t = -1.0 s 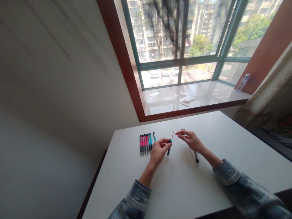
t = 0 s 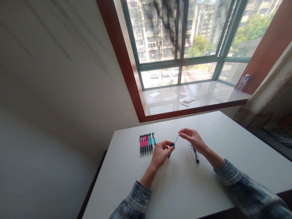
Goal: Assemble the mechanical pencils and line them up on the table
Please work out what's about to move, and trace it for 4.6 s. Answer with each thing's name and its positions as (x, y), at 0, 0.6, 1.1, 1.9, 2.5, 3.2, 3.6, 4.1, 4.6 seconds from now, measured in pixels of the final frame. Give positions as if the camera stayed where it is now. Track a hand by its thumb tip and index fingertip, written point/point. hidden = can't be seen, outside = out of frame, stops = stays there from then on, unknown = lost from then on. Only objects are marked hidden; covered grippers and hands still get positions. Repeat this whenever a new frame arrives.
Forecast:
black pencil grip section: (173, 144) (172, 144) (179, 135) (185, 130) (183, 132) (176, 140) (178, 141) (176, 140) (176, 141)
right hand: (180, 134)/(179, 134) (174, 145)/(174, 144) (183, 132)/(182, 132) (183, 131)/(181, 129) (181, 133)/(180, 134) (177, 142)/(174, 139) (175, 143)/(179, 144) (178, 140)/(176, 139) (178, 141)/(176, 138)

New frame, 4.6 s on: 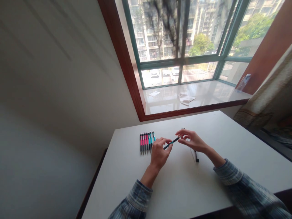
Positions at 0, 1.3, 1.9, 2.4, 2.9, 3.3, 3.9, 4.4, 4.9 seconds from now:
teal mechanical pencil: (171, 143) (171, 142) (171, 142) (171, 141) (166, 139) (164, 140) (158, 141) (156, 138) (156, 138)
left hand: (171, 144)/(173, 143) (171, 143)/(172, 141) (170, 144)/(172, 143) (170, 143)/(171, 141) (165, 140)/(166, 134) (152, 134)/(150, 129) (150, 135)/(151, 132) (151, 136)/(153, 133) (156, 137)/(159, 134)
right hand: (178, 140)/(176, 137) (176, 142)/(176, 140) (176, 141)/(176, 141) (177, 142)/(176, 141) (176, 143)/(175, 143) (172, 144)/(171, 143) (159, 150)/(157, 146) (161, 145)/(158, 144) (189, 131)/(182, 123)

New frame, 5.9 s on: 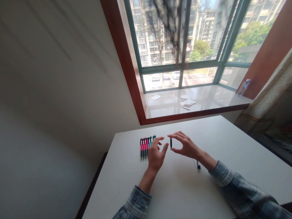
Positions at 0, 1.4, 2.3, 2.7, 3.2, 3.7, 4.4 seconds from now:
small metal pencil tip: hidden (176, 138) (173, 144) (173, 144) (173, 143) (173, 142) (174, 144)
left hand: (167, 143)/(165, 139) (168, 145)/(168, 144) (170, 146)/(171, 144) stops
right hand: (173, 148)/(168, 136) (177, 139)/(176, 137) (174, 144)/(173, 143) (174, 144)/(173, 144) (174, 142)/(174, 143) (174, 143)/(173, 142) (174, 141)/(180, 152)

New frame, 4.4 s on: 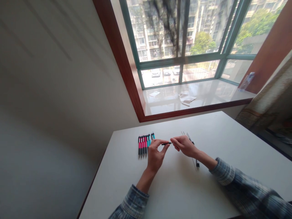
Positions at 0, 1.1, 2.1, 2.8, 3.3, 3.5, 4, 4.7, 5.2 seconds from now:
left hand: (169, 144)/(169, 143) (169, 143)/(169, 142) (165, 143)/(175, 139) (164, 144)/(171, 143) (164, 145)/(170, 144) (163, 144)/(169, 143) (164, 144)/(170, 144) (163, 141)/(167, 141) (166, 141)/(165, 140)
right hand: (171, 139)/(178, 150) (172, 139)/(177, 147) (175, 137)/(179, 147) (174, 139)/(179, 148) (174, 138)/(179, 148) (173, 140)/(175, 145) (174, 139)/(177, 149) (173, 140)/(179, 148) (171, 142)/(174, 146)

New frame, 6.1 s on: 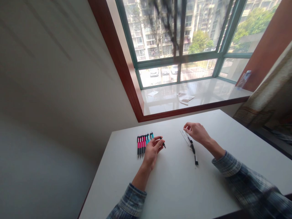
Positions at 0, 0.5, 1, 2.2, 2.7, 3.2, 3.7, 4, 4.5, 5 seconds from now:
white pencil barrel with black clip: (190, 139) (190, 138) (173, 143) (168, 148) (168, 149) (168, 149) (169, 150) (169, 151) (168, 149) (168, 149)
left hand: (164, 140)/(163, 138) (164, 140)/(163, 137) (167, 140)/(166, 138) (167, 141)/(166, 139) (169, 142)/(168, 141) (170, 143)/(168, 141) (171, 145)/(170, 143) (172, 146)/(171, 144) (170, 144)/(169, 143) (170, 143)/(168, 142)
right hand: (184, 128)/(184, 130) (188, 135)/(187, 132) (171, 140)/(170, 137) (185, 133)/(183, 134) (186, 133)/(184, 134) (186, 134)/(185, 135) (173, 137)/(171, 137) (172, 141)/(170, 141) (184, 129)/(184, 131) (182, 135)/(185, 136)

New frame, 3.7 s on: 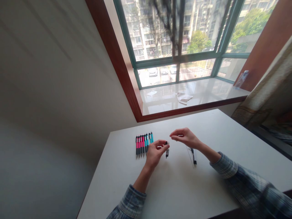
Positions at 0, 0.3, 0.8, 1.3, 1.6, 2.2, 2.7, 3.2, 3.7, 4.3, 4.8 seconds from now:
white pencil barrel with black clip: (167, 151) (168, 151) (167, 149) (167, 149) (167, 148) (166, 149) (167, 150) (167, 144) (166, 149) (169, 154) (169, 155)
thin pencil lead tube: (182, 137) (182, 137) (182, 137) (182, 136) (178, 136) (172, 132) (171, 135) (168, 142) (167, 137) (171, 140) (173, 140)
right hand: (172, 137)/(170, 137) (170, 141)/(169, 141) (182, 129)/(183, 131) (181, 135)/(184, 136) (181, 137)/(181, 138) (173, 133)/(170, 133) (171, 136)/(171, 136) (184, 128)/(183, 130) (182, 130)/(181, 131) (177, 130)/(177, 128) (176, 134)/(175, 130)

